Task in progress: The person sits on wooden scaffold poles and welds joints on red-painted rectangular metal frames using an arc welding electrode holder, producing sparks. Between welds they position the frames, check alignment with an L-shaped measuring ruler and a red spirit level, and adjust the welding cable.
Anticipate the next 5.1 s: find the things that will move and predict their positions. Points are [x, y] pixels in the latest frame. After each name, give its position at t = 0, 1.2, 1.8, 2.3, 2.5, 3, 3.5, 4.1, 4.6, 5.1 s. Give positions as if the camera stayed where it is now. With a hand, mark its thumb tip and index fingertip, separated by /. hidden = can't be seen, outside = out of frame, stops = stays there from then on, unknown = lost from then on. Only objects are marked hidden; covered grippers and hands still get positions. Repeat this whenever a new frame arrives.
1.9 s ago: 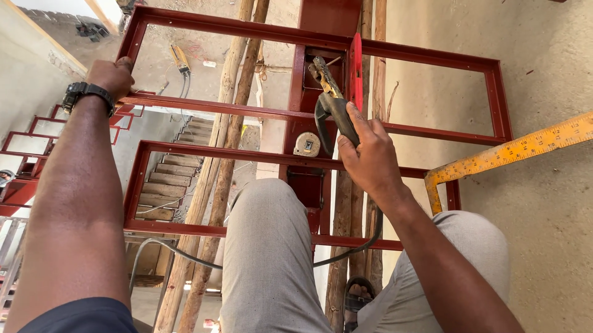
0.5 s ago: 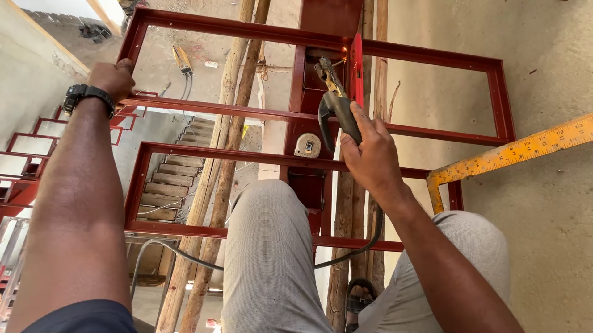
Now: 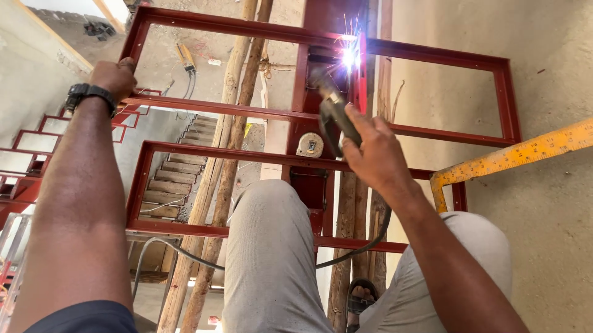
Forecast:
welding electrode holder with cable: [337, 109] [349, 108] [347, 105] [347, 104] [342, 101] [346, 102] [348, 104] [345, 105] [341, 103] [347, 144]
right hand: [349, 134]/[358, 99] [351, 133]/[363, 99] [352, 132]/[362, 100] [352, 131]/[364, 99] [349, 132]/[358, 98] [351, 131]/[362, 99] [351, 132]/[363, 100] [350, 133]/[362, 100] [349, 136]/[360, 101] [354, 179]/[365, 144]

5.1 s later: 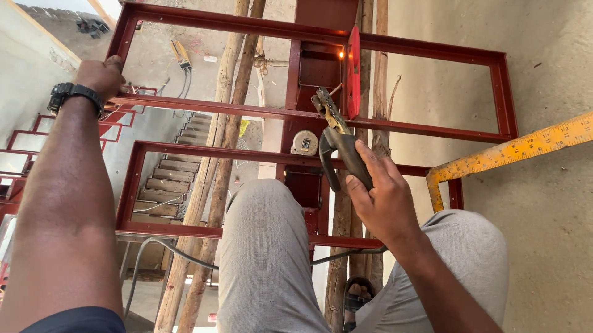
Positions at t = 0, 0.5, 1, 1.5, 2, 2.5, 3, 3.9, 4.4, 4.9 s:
welding electrode holder with cable: [342, 142] [341, 143] [342, 142] [344, 139] [340, 138] [343, 139] [346, 137] [348, 140] [327, 148] [390, 108]
right hand: [350, 178]/[361, 141] [349, 176]/[358, 140] [349, 177]/[359, 140] [351, 173]/[362, 138] [346, 175]/[357, 139] [349, 174]/[361, 138] [354, 171]/[365, 139] [356, 172]/[367, 138] [339, 182]/[352, 140] [384, 160]/[388, 132]

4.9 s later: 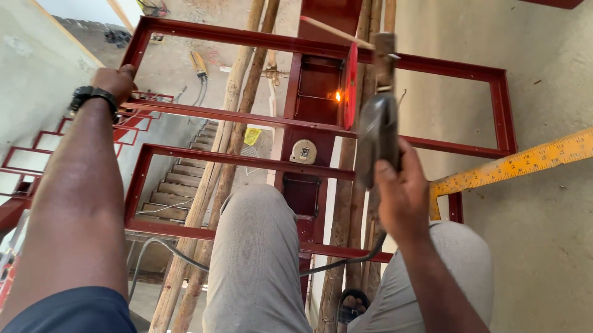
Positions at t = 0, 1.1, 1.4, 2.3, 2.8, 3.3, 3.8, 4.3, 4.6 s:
welding electrode holder with cable: [382, 116] [351, 122] [350, 124] [347, 126] [352, 114] [345, 123] [342, 125] [341, 125] [336, 123]
left hand: [131, 65]/[126, 83] [155, 92]/[114, 74] [158, 93]/[114, 73] [158, 94]/[113, 72] [154, 94]/[110, 71] [153, 94]/[111, 73] [155, 95]/[108, 73] [154, 95]/[109, 75] [142, 82]/[108, 71]
right hand: [373, 167]/[380, 140] [347, 155]/[367, 124] [348, 156]/[365, 123] [346, 156]/[358, 124] [346, 152]/[364, 120] [342, 155]/[358, 123] [341, 157]/[353, 123] stops

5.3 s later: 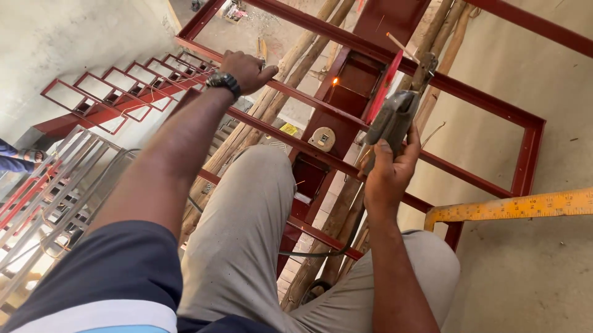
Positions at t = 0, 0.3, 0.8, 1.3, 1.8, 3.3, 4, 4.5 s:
welding electrode holder with cable: [398, 116] [402, 120] [436, 124] [432, 133] [461, 177] [474, 125] [437, 69] [418, 64]
left hand: [277, 66]/[255, 81] [273, 65]/[255, 80] [268, 72]/[253, 79] [269, 67]/[256, 72] [268, 59]/[249, 47] [272, 72]/[254, 68] [262, 75]/[245, 81] [260, 75]/[240, 81]
right hand: [381, 141]/[407, 118] [384, 146]/[409, 123] [410, 145]/[438, 124] [410, 151]/[427, 132] [420, 178]/[442, 156] [416, 149]/[445, 120] [445, 110]/[474, 90] [433, 79]/[448, 79]

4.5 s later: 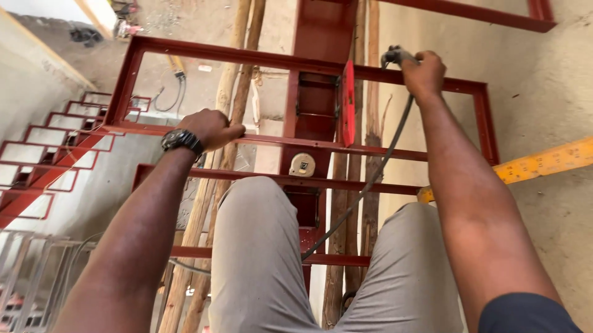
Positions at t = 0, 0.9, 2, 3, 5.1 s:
yellow L-shaped ruler: [519, 169] [519, 169] [570, 76] [559, 72] [482, 79]
left hand: [242, 127]/[221, 139] [247, 118]/[226, 125] [251, 133]/[230, 144] [249, 132]/[222, 147] [295, 106]/[283, 98]
right hand: [407, 59]/[418, 53] [433, 234]/[435, 226] [513, 125]/[520, 129] [502, 129]/[509, 133] [490, 83]/[480, 88]

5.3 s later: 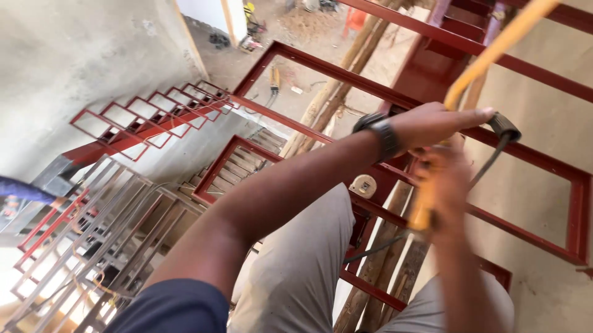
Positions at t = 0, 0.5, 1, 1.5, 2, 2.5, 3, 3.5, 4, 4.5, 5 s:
yellow L-shaped ruler: [482, 63] [293, 7] [282, 14] [277, 13] [273, 12] [275, 12] [271, 4] [270, 5] [279, 12] [278, 11] [279, 17]
left hand: [483, 116]/[455, 126] [298, 40]/[295, 42] [284, 51]/[280, 47] [280, 49]/[271, 50] [277, 46]/[269, 45] [279, 49]/[267, 51] [276, 49]/[263, 48] [275, 54]/[262, 56] [279, 57]/[269, 61] stops
right hand: [448, 139]/[432, 142] [364, 233]/[360, 209] [388, 244]/[387, 239] [387, 249]/[387, 245] [383, 251]/[384, 250] [375, 254]/[374, 253] [371, 258]/[370, 258] [383, 229]/[382, 227] [488, 37]/[500, 43] [504, 41]/[503, 44] [498, 38]/[497, 44]

